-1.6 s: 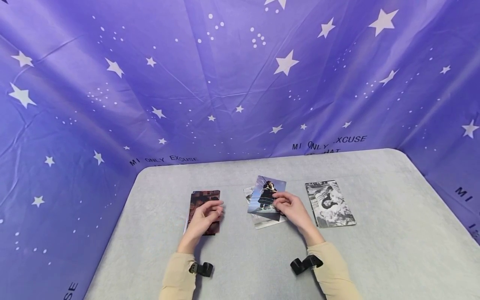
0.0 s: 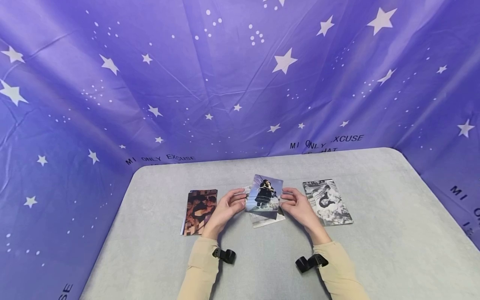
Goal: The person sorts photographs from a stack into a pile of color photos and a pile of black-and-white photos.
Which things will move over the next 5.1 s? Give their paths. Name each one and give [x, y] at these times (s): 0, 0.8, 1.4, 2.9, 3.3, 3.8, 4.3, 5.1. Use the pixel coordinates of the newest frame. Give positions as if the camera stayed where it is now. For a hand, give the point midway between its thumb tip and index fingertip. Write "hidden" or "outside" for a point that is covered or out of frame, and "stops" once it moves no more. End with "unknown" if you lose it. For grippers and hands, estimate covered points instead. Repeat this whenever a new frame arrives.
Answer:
bluish color photo of a couple: [264, 196] [259, 199] [253, 198] [229, 205] [221, 206] [215, 208] [208, 211] [202, 211]
left hand: [247, 198] [245, 201] [239, 201] [217, 209] [208, 211] [202, 212] [196, 217] [189, 217]
right hand: [286, 198] [277, 198] [271, 198] [249, 205] [240, 207] [233, 208] [224, 215] [216, 216]

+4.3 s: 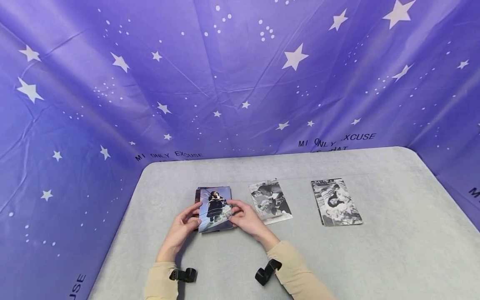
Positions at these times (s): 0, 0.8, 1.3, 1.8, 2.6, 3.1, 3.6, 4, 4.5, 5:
left hand: [203, 214] [197, 213] [196, 214] [197, 212] [206, 211] [217, 209] [231, 210] [242, 209] [251, 208] [253, 206]
right hand: [231, 212] [223, 214] [223, 214] [232, 212] [252, 210] [269, 208] [284, 203] [290, 200] stops

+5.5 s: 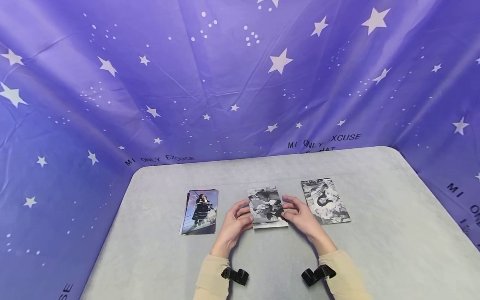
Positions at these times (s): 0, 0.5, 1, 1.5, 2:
black-and-white photo: [266, 206] [275, 206] [290, 201] [303, 199] [314, 199]
left hand: [254, 211] [263, 210] [278, 203] [291, 201] [304, 201]
right hand: [287, 207] [294, 207] [308, 203] [321, 201] [332, 199]

